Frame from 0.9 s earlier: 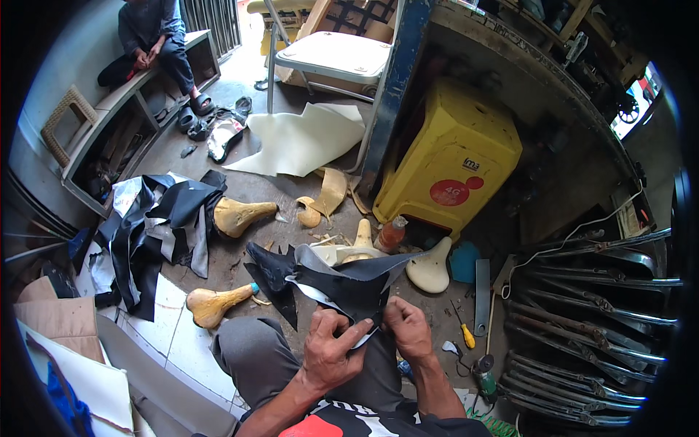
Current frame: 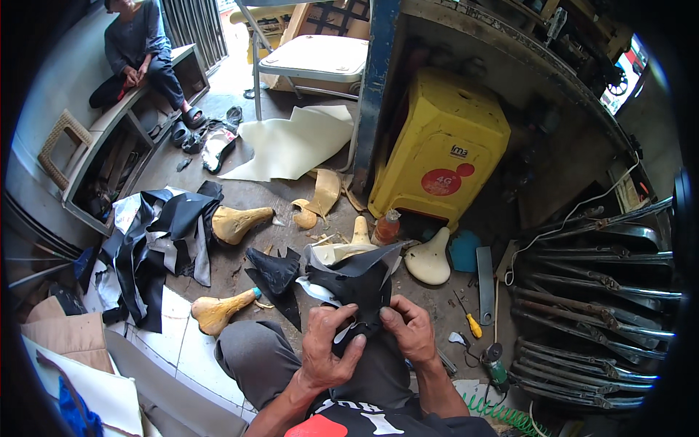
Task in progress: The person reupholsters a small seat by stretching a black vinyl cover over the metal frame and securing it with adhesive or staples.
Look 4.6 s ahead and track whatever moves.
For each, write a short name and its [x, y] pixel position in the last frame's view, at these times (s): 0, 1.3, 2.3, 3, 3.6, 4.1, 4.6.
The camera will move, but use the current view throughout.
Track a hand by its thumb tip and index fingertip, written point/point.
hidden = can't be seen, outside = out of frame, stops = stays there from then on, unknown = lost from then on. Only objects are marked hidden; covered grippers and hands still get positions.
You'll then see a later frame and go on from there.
bicycle saddle with black vinyl cover: [355, 286] [343, 299] [336, 302] [329, 305] [331, 309] [325, 323] [336, 328]
small white glue bottle: [457, 339] [457, 339] [457, 339] [457, 339] [457, 339] [452, 336] [415, 320]
left hand: [361, 338]/[351, 309] [366, 341]/[357, 339] [360, 321]/[360, 320] [360, 324]/[358, 320] [371, 346]/[363, 336] [379, 374]/[384, 367] [327, 395]/[328, 391]
right hand: [383, 308]/[377, 313] [379, 306]/[379, 321] [389, 331]/[392, 306] [374, 338]/[375, 312] [451, 337]/[460, 327] [457, 339]/[464, 333] [459, 329]/[459, 315]

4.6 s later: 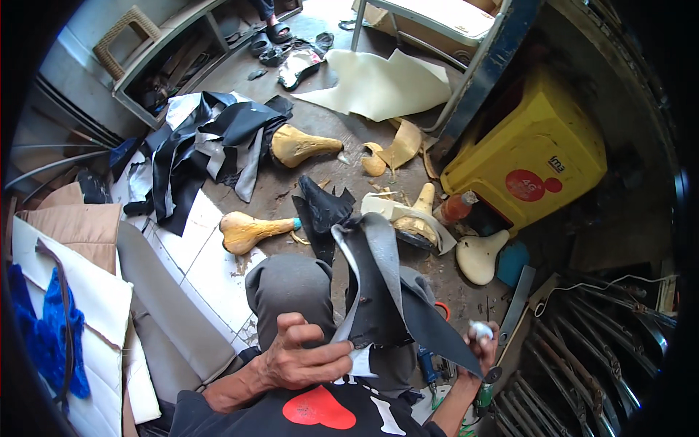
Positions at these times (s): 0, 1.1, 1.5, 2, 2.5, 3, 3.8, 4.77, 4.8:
bicycle saddle with black vinyl cover: [377, 297] [375, 289] [378, 290] [379, 290] [383, 292] [379, 293] [393, 289] [377, 311] [378, 309]
small white glue bottle: [479, 331] [259, 338] [236, 321] hidden hidden hidden hidden hidden hidden
left hand: [337, 366]/[341, 363] [319, 336]/[329, 340] [322, 335]/[333, 340] [321, 331]/[330, 338] [318, 331]/[330, 336] [329, 330]/[307, 296] [339, 313]/[360, 284] [343, 324]/[366, 323] [345, 325]/[368, 325]
right hand: [483, 341]/[488, 327] [370, 346]/[383, 330] [372, 349]/[383, 334] [443, 387]/[464, 370] [473, 315]/[479, 311] [419, 321]/[415, 284] [441, 317]/[436, 273] [418, 329]/[413, 288] [416, 330]/[412, 287]

